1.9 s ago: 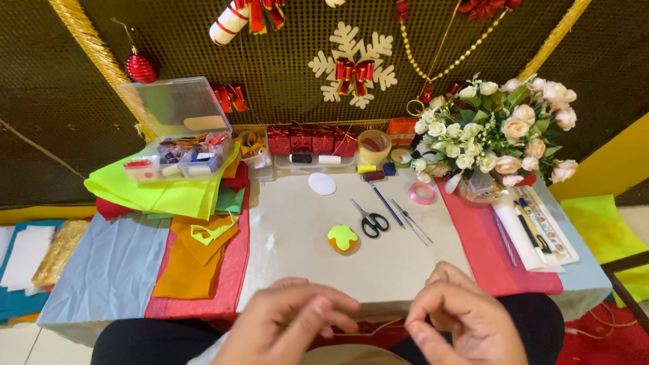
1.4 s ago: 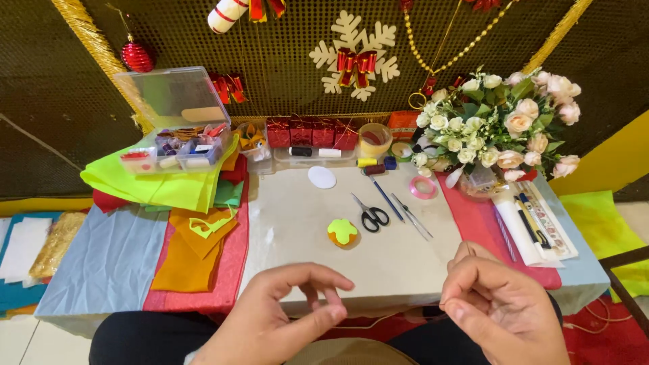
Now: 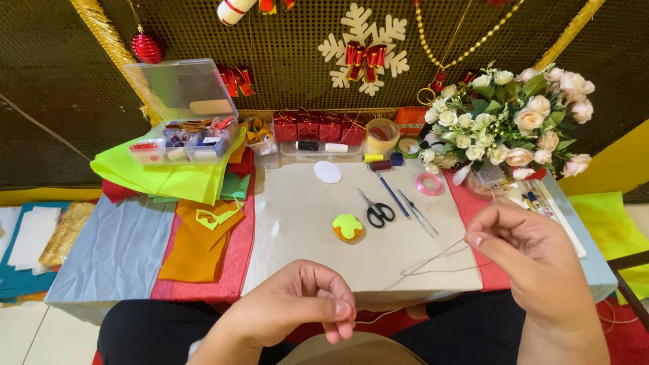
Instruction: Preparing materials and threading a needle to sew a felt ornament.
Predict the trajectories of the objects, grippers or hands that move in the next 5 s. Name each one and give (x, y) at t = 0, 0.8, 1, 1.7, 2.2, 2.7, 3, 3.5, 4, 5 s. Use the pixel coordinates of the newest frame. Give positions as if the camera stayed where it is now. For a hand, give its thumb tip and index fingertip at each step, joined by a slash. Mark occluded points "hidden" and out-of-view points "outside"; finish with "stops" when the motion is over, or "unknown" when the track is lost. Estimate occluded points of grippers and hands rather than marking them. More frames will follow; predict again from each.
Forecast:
needle with brown thread: (436, 258) (424, 251) (424, 253) (430, 252) (435, 251) (449, 253) (454, 253) (463, 247) (459, 243) (390, 300)
left hand: (345, 309)/(348, 318) (344, 302)/(345, 312) (345, 300)/(344, 313) (346, 307)/(347, 321) (340, 309)/(341, 320) (343, 325)/(348, 338) (345, 329)/(349, 339) (345, 327)/(347, 334) (349, 328)/(338, 312) (360, 322)/(348, 318)
right hand: (478, 239)/(470, 243) (472, 231)/(463, 232) (472, 231)/(463, 230) (477, 226)/(466, 222) (481, 231)/(471, 232) (500, 228)/(492, 226) (508, 227)/(498, 221) (516, 227)/(506, 220) (539, 238)/(533, 232) (412, 294)/(409, 298)

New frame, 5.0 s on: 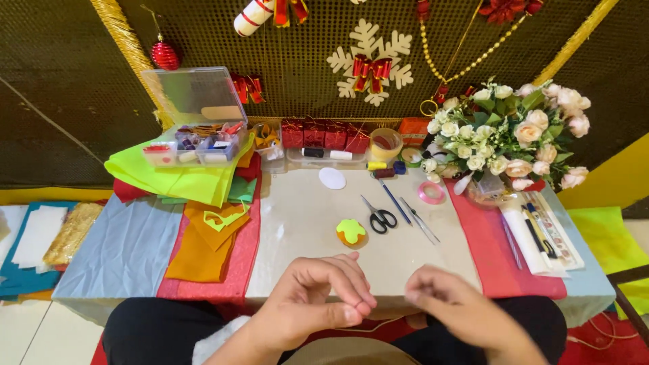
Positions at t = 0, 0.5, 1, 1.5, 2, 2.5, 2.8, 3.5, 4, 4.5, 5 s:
needle with brown thread: (390, 302) (408, 239) (430, 239) (415, 248) (373, 293) (364, 306) (379, 310) (388, 299) (390, 289) (382, 297) (369, 290)
left hand: (362, 320)/(350, 315) (229, 235)/(235, 229) (222, 236)/(232, 232) (302, 261)/(301, 259) (360, 318)/(356, 313) (364, 324)/(360, 321) (368, 330)/(370, 326) (371, 338)/(371, 333) (353, 298)/(362, 313) (359, 323)/(364, 325) (350, 295)/(352, 300)
right hand: (413, 298)/(409, 302) (583, 240)/(583, 208) outside (614, 241)/(623, 211) (377, 309)/(357, 276) (365, 312)/(368, 309) (388, 307)/(385, 300) (388, 307)/(390, 303) (393, 306)/(391, 299) (388, 313)/(385, 305) (372, 319)/(372, 309)

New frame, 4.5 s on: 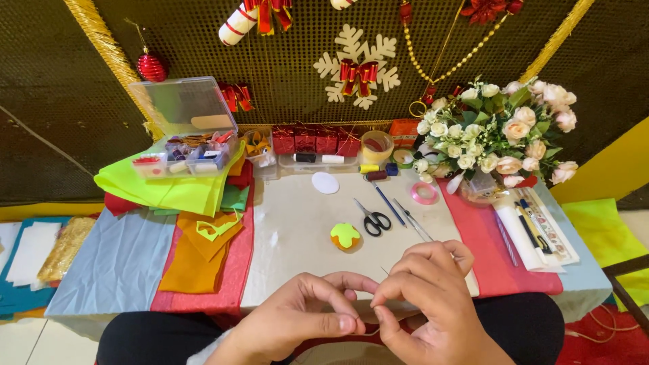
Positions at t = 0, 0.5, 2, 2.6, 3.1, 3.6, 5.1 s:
needle with brown thread: (375, 299) (362, 293) (355, 291) (358, 294) (349, 280) (349, 281) hidden
left hand: (353, 327)/(358, 329) (344, 298)/(345, 303) (334, 274)/(335, 287) (351, 300)/(331, 312) (330, 271)/(310, 249) (329, 270)/(333, 273) (312, 278)/(303, 285)
right hand: (381, 315)/(378, 308) (366, 322)/(366, 312) (367, 303)/(368, 306) (370, 297)/(370, 301) (372, 298)/(371, 299) (369, 293)/(372, 296) (353, 290)/(345, 295)

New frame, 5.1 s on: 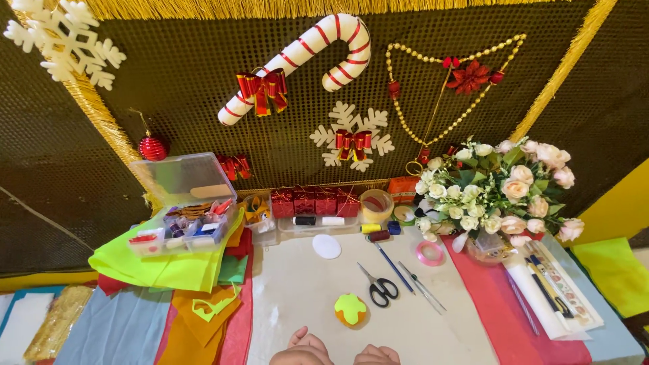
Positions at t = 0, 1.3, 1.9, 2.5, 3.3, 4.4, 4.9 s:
orange and neon yellow felt ornament: (351, 309) (351, 309) (351, 309) (351, 309) (351, 310) (326, 321) (324, 330)
needle with brown thread: hidden outside (420, 327) outside (412, 364) outside (371, 339)
left hand: (320, 352)/(311, 360) outside outside outside (353, 323)/(346, 298) (334, 338)/(322, 299) (325, 331)/(330, 314)
right hand: outside outside/(381, 355) (630, 327)/(642, 313) unknown

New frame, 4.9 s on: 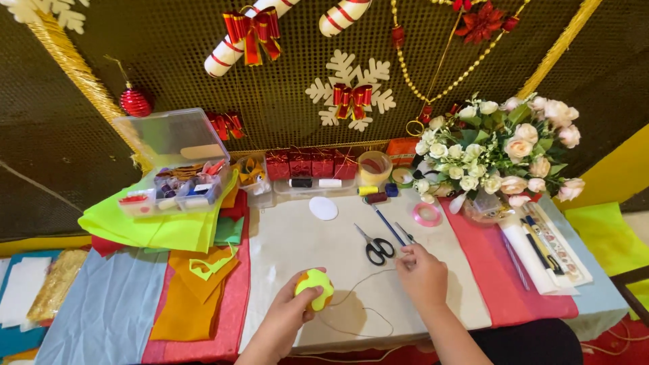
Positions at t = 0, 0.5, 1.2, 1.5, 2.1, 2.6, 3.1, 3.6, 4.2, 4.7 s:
orange and neon yellow felt ornament: (314, 289) (322, 281) (339, 305) (340, 312) (342, 314) (341, 315) (343, 317) (343, 321) stops
blue pencil: (389, 226) (387, 223) (398, 313) (358, 315) (348, 312) (344, 314) (364, 318) (387, 323) (367, 352) (352, 346)
needle with brown thread: (360, 299) (365, 301) (373, 272) (370, 272) (368, 273) (368, 273) (370, 272) (369, 273) (372, 276) (367, 277)
left hand: (316, 290)/(321, 274) (324, 296)/(318, 259) (345, 328)/(334, 280) (354, 334)/(335, 295) (354, 334)/(332, 304) (352, 334)/(330, 310) (352, 336)/(326, 303) (355, 347)/(330, 299) (356, 356)/(335, 306) (352, 357)/(336, 308)
right hand: (399, 263)/(403, 253) (401, 245)/(405, 244) (379, 331)/(393, 318) (363, 342)/(373, 335) (359, 350)/(362, 340) (350, 347)/(362, 341) (380, 346)/(391, 345) (425, 347)/(421, 336) (387, 356)/(380, 360) outside/(363, 360)

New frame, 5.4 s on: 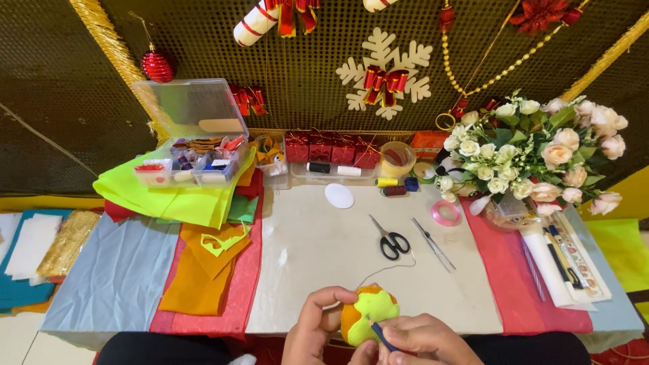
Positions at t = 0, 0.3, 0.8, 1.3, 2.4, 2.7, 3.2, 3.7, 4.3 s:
blue pencil: (383, 338) (382, 340) (425, 352) (381, 349) (371, 342) (372, 341) (385, 354) (379, 352) (373, 351)
left hand: (369, 348)/(351, 300) (369, 350)/(351, 303) (364, 346)/(346, 293) (370, 347)/(356, 298) (364, 347)/(355, 299) (364, 346)/(354, 298) (340, 345)/(359, 302) stops
right hand: (388, 358)/(390, 356) (389, 361)/(387, 357) outside/(435, 347) outside/(395, 348) (388, 364)/(381, 345) (387, 363)/(383, 344) outside/(397, 352) outside/(389, 353) outside/(386, 355)

